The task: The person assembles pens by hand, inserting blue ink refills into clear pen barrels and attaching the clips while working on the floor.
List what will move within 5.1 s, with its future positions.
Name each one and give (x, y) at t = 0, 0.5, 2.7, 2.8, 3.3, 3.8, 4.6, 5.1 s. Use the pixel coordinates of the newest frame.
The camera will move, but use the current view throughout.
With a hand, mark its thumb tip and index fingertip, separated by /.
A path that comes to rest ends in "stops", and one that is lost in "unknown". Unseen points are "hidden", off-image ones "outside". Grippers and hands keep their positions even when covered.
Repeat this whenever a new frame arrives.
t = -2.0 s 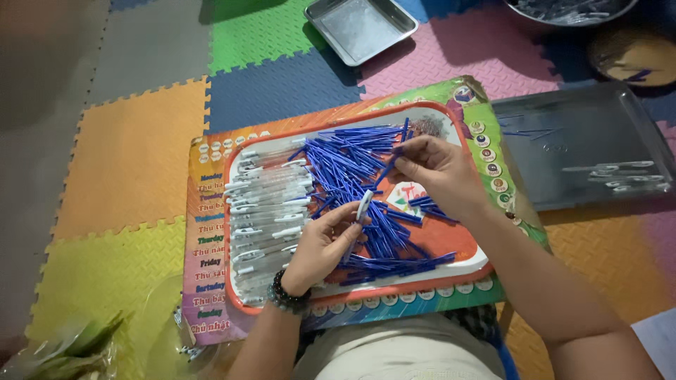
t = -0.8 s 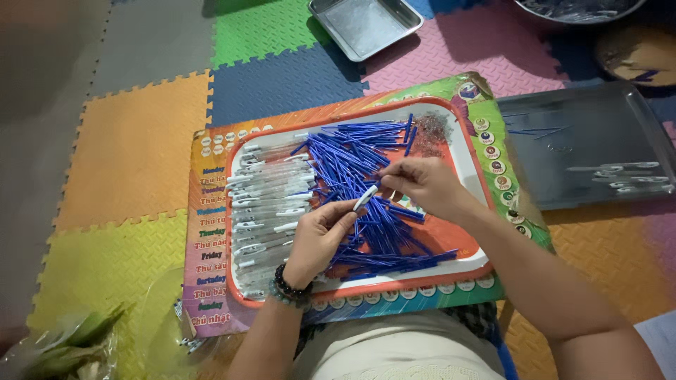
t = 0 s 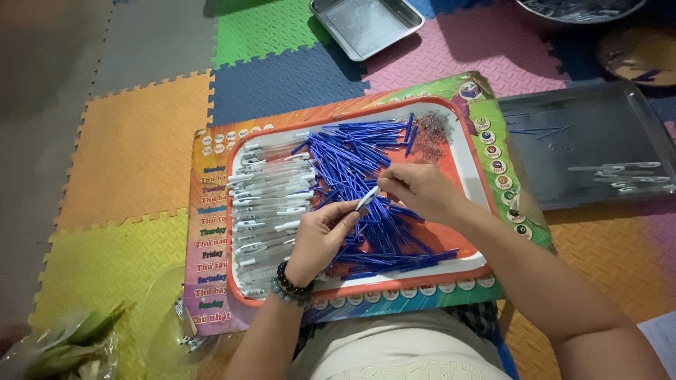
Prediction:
clear pen barrel with white clip: hidden hidden hidden hidden hidden (360, 208) (326, 198) (327, 202)
right hand: (379, 182)/(385, 191) (381, 180)/(391, 195) (438, 153)/(435, 142) (437, 153)/(438, 144) (423, 153)/(422, 139) (385, 176)/(393, 164) (357, 226)/(354, 223) (391, 169)/(395, 173)

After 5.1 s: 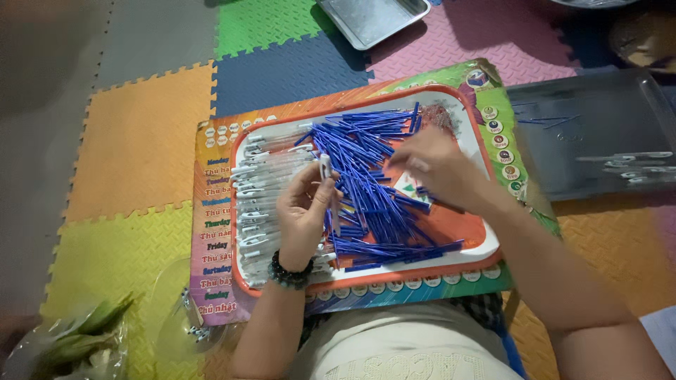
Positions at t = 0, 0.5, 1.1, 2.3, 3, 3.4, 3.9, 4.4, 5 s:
clear pen barrel with white clip: (331, 192) (354, 197) (366, 199) (369, 204) (363, 194) (366, 185) (369, 189) stops
thin blue ink refill: hidden (394, 153) (384, 165) hidden hidden hidden hidden hidden hidden
left hand: (333, 181)/(330, 164) (360, 194)/(359, 177) (370, 203)/(374, 186) (373, 211)/(377, 184) (365, 199)/(371, 182) (359, 199)/(365, 186) (362, 202)/(368, 191) stops
right hand: (396, 159)/(400, 163) (428, 124)/(424, 123) (400, 165)/(395, 161) (394, 158)/(398, 144) (388, 167)/(390, 164) (393, 160)/(393, 158) (394, 166)/(392, 163) (392, 158)/(393, 166) (392, 153)/(401, 175)

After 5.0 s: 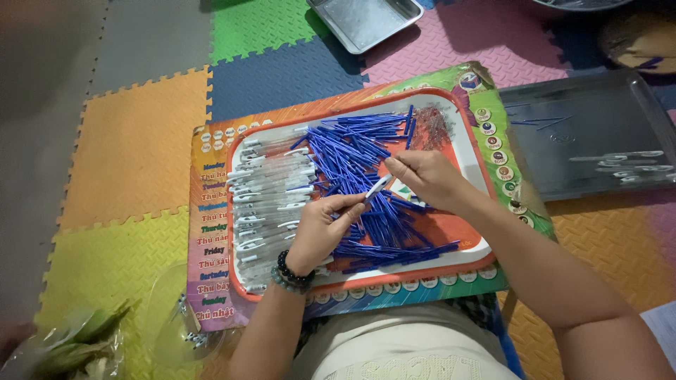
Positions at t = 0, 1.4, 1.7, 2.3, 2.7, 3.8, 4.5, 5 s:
clear pen barrel with white clip: hidden hidden hidden (369, 209) (366, 215) (353, 209) (361, 222) (360, 219)
thin blue ink refill: hidden hidden hidden hidden hidden hidden (400, 152) (379, 176)
left hand: (361, 205)/(367, 193) (292, 247)/(291, 236) (293, 243)/(294, 232) (380, 206)/(376, 181) (376, 207)/(371, 184) (359, 201)/(352, 170) (371, 214)/(369, 185) (370, 210)/(368, 183)
right hand: (390, 156)/(398, 178) (424, 154)/(432, 153) (411, 157)/(408, 153) (387, 170)/(392, 154) (378, 183)/(382, 170) (381, 193)/(383, 187) (424, 116)/(426, 118) (391, 176)/(391, 168)

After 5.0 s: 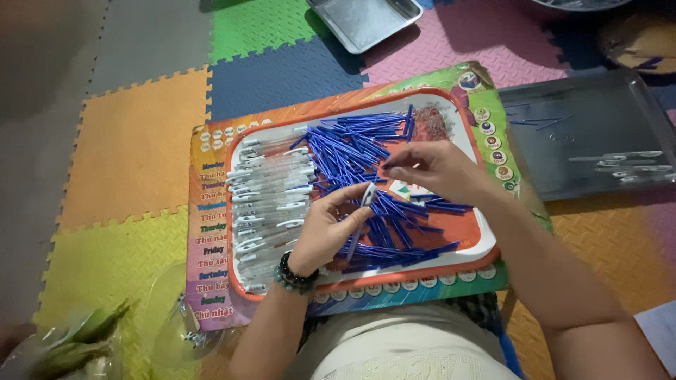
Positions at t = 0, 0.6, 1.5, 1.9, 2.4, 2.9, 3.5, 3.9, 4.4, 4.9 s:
clear pen barrel with white clip: (360, 218) (354, 208) (362, 203) (359, 201) (363, 198) (368, 186) (375, 191) (375, 193) hidden hidden
left hand: (370, 210)/(368, 182) (355, 195)/(352, 174) (369, 204)/(368, 184) (367, 203)/(368, 184) (366, 202)/(370, 186) (362, 201)/(367, 190) (365, 203)/(370, 192) (366, 204)/(373, 193) (256, 210)/(249, 195) (156, 315)/(150, 314)
right hand: (391, 175)/(390, 167) (402, 169)/(404, 155) (388, 163)/(390, 152) (391, 160)/(395, 157) (382, 173)/(387, 172) (391, 157)/(403, 169) (391, 156)/(412, 183) (394, 157)/(411, 181) (437, 135)/(441, 129) (430, 184)/(439, 183)

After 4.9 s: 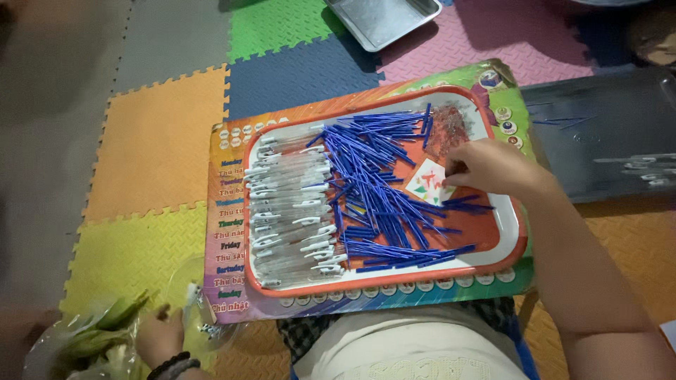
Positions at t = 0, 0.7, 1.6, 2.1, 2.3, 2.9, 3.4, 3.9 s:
clear pen barrel with white clip: hidden hidden (382, 214) (361, 198) (368, 201) (385, 221) (386, 220) (380, 212)
thin blue ink refill: hidden hidden hidden hidden hidden (433, 129) (410, 152) hidden
left hand: (174, 305)/(169, 303) (334, 236)/(333, 225) (387, 194)/(393, 175) (362, 182)/(364, 160) (368, 184)/(367, 159) (386, 200)/(392, 179) (388, 201)/(394, 181) (377, 193)/(377, 165)
right hand: (448, 183)/(456, 182) (424, 173)/(423, 159) (398, 174)/(404, 164) (394, 188)/(396, 175) (395, 196)/(394, 178) (433, 134)/(453, 87) (410, 158)/(421, 115) (398, 189)/(398, 172)

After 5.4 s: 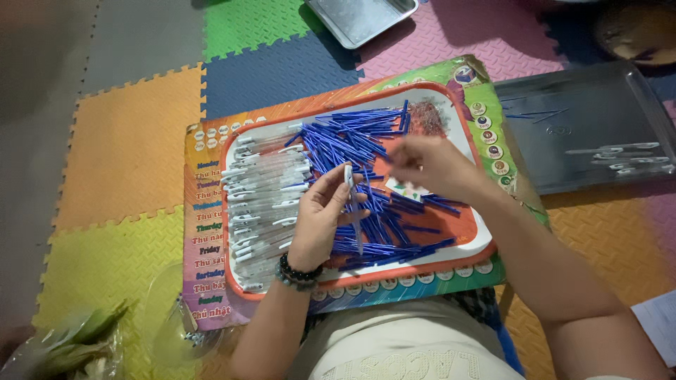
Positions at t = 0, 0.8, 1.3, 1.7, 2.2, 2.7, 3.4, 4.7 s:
clear pen barrel with white clip: (354, 206) (367, 220) (369, 220) (367, 221) (367, 222) (368, 224) hidden hidden
short blue pen tube: hidden (390, 154) (383, 172) (379, 178) (377, 181) (376, 181) hidden hidden
left hand: (347, 185)/(350, 166) (369, 200)/(375, 181) (371, 201)/(376, 182) (368, 201)/(374, 187) (370, 201)/(374, 187) (370, 202)/(377, 190) (247, 219)/(238, 194) (238, 206)/(242, 198)
right hand: (392, 177)/(392, 154) (391, 162)/(388, 133) (383, 160)/(383, 152) (381, 173)/(379, 171) (381, 181)/(377, 178) (380, 180)/(376, 180) (433, 138)/(437, 142) (431, 152)/(433, 148)

